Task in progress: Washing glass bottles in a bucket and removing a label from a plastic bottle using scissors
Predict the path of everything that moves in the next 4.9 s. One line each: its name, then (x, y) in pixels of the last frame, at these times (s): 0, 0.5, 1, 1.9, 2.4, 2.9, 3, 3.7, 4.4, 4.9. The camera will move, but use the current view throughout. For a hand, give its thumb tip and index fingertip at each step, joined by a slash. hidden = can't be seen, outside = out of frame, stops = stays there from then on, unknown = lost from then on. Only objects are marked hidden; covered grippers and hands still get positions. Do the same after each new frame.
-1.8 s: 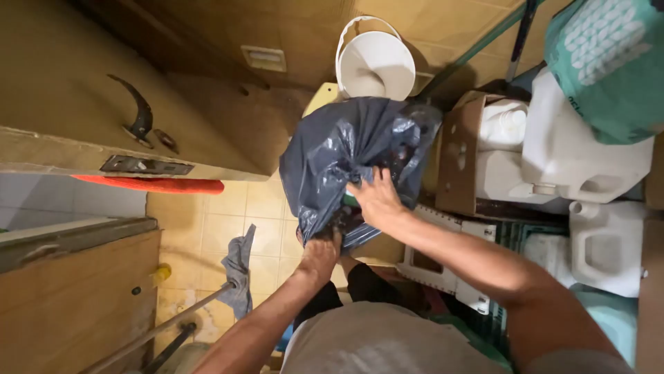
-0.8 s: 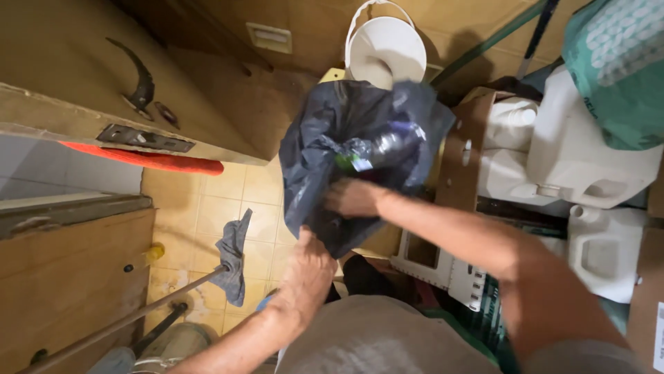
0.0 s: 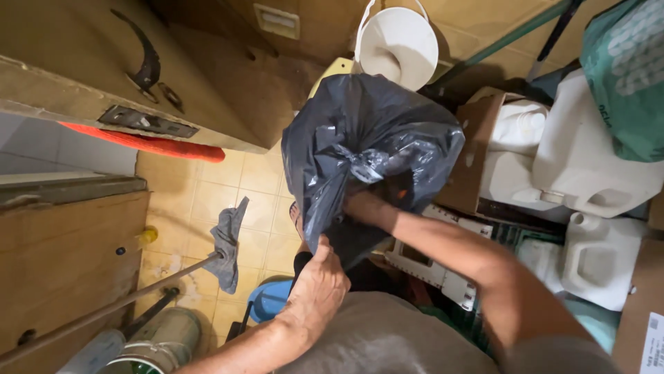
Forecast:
black garbage bag: (365, 158) (374, 148) (367, 152) (369, 166) (368, 168) (360, 156) (365, 158) (380, 154) (367, 145) (373, 153)
left hand: (332, 281)/(330, 264) (318, 281)/(321, 259) (327, 280)/(322, 259) (324, 310)/(327, 275) (303, 310)/(307, 287) (298, 282)/(304, 260) (300, 257)/(307, 251) (321, 255)/(334, 250) (356, 271)/(370, 265) (319, 294)/(313, 256)
right hand: (336, 213)/(329, 193) (359, 183)/(358, 153) (340, 208)/(343, 194) (348, 214)/(340, 203) (359, 216)/(349, 208) (446, 156)/(451, 117) (484, 133)/(474, 112) (510, 97)/(490, 89) (509, 65)/(495, 39) (415, 126)/(407, 101)

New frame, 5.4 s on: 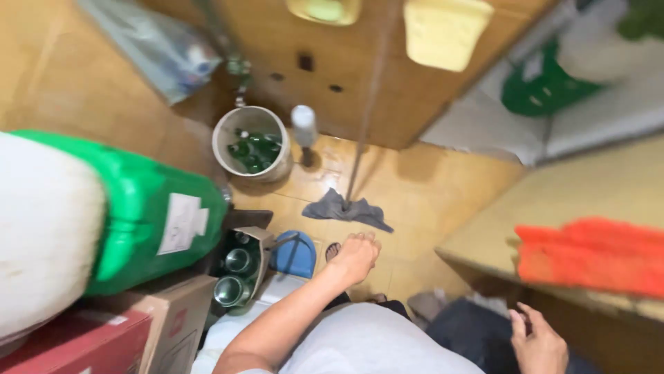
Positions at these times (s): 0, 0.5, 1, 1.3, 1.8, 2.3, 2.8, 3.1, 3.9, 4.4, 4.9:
wooden-handled mop with gray rag: (356, 166) (356, 166) (389, 181) (428, 189) (435, 159) (442, 169) (442, 169) hidden hidden hidden hidden
left hand: (373, 264)/(374, 251) (323, 244)/(311, 219) (296, 252)/(290, 240) (302, 247)/(296, 233) (297, 242)/(295, 229) (283, 187)/(278, 189) (274, 150)/(269, 146) (284, 148)/(280, 141) (279, 139)/(272, 137) (277, 141)/(268, 136) (275, 143)/(268, 137)
right hand: (516, 311)/(523, 302) (375, 180)/(373, 172) (389, 161)/(392, 165) (461, 161)/(443, 161) (437, 135)/(444, 135) (283, 140)/(285, 140) (233, 103)/(238, 95) (233, 101)/(236, 96) (233, 104)/(237, 99) stops

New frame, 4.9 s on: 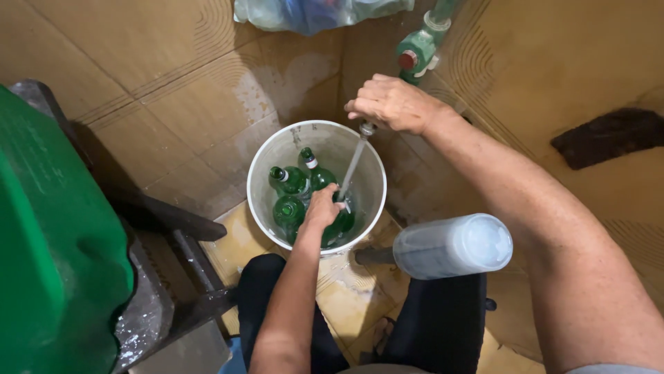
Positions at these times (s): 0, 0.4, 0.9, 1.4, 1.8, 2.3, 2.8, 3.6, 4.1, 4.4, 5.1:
green glass bottle: (319, 175) (319, 175) (319, 175) (319, 175) (319, 175) (324, 177) (327, 174) (328, 177) (327, 177) (328, 176) (335, 188)
left hand: (343, 204)/(340, 190) (343, 206)/(337, 193) (339, 201)/(334, 188) (341, 204)/(334, 190) (311, 178)/(308, 169) (319, 164)/(314, 161) (321, 176)/(325, 168) (329, 180)/(329, 176) (328, 180)/(328, 175) (330, 181)/(328, 175) (338, 195)/(333, 177)
right hand: (344, 119)/(354, 111) (375, 130)/(369, 120) (350, 203)/(356, 198) (338, 203)/(342, 195) (335, 206)/(340, 195) (334, 206)/(339, 195) (335, 198)/(338, 191) (335, 201)/(339, 193) (336, 202)/(340, 194) (337, 201)/(339, 192) (343, 218)/(343, 209)

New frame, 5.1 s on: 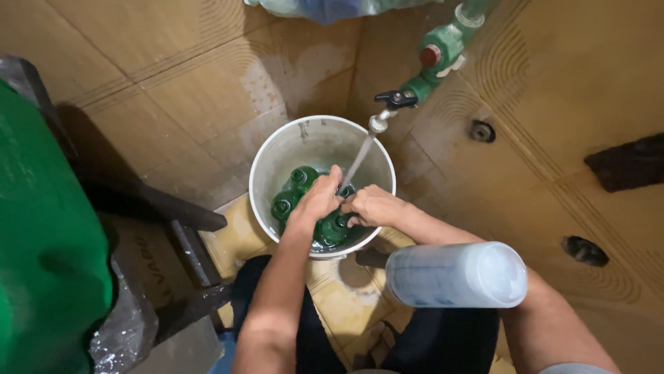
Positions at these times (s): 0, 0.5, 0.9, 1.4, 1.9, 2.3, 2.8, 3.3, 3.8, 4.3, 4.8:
green glass bottle: (303, 179) (303, 179) (306, 180) (312, 182) (316, 182) stops
left hand: (342, 201)/(338, 181) (344, 200)/(337, 179) (309, 178)/(309, 163) (312, 186)/(314, 174) (319, 187)/(321, 176) stops
right hand: (346, 225)/(347, 216) (354, 202)/(353, 200) stops

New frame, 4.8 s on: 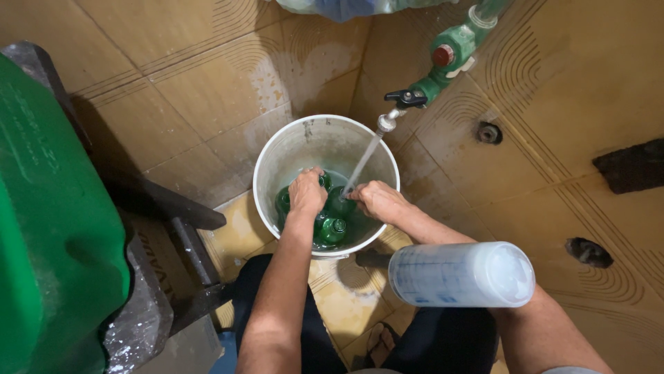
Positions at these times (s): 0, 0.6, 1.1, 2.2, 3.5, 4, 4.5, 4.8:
green glass bottle: (339, 201) (340, 201) (339, 202) (354, 195) (341, 167) stops
green glass bottle: (323, 183) (322, 183) (324, 183) (326, 193) (334, 201) stops
left hand: (319, 188)/(322, 176) (319, 187)/(323, 177) (321, 189)/(324, 177) (332, 196)/(339, 184) (343, 208)/(344, 193) stops
right hand: (357, 202)/(351, 201) (358, 202)/(349, 200) (357, 201)/(351, 201) (363, 190)/(366, 188) (356, 197)/(357, 197) (353, 203)/(362, 203) stops

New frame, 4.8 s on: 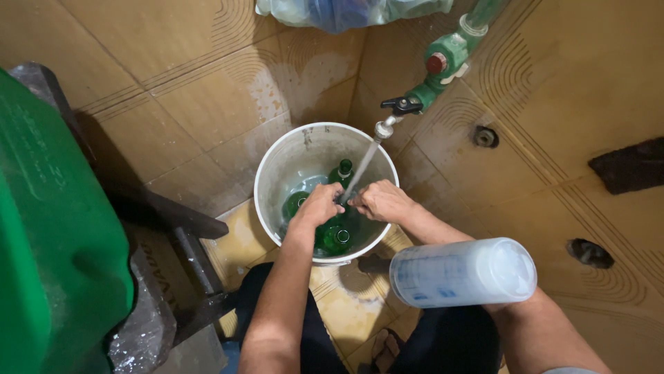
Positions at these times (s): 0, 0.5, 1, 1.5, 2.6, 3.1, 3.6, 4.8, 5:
green glass bottle: (336, 209) (337, 208) (337, 208) (338, 208) (338, 208) (338, 207) (340, 208) (348, 206) (350, 208)
left hand: (344, 213)/(344, 199) (344, 214)/(344, 199) (345, 214)/(345, 198) (344, 214)/(344, 197) (344, 213)/(345, 197) (344, 214)/(345, 198) (344, 214)/(344, 198) (325, 204)/(323, 188) (313, 203)/(315, 202)

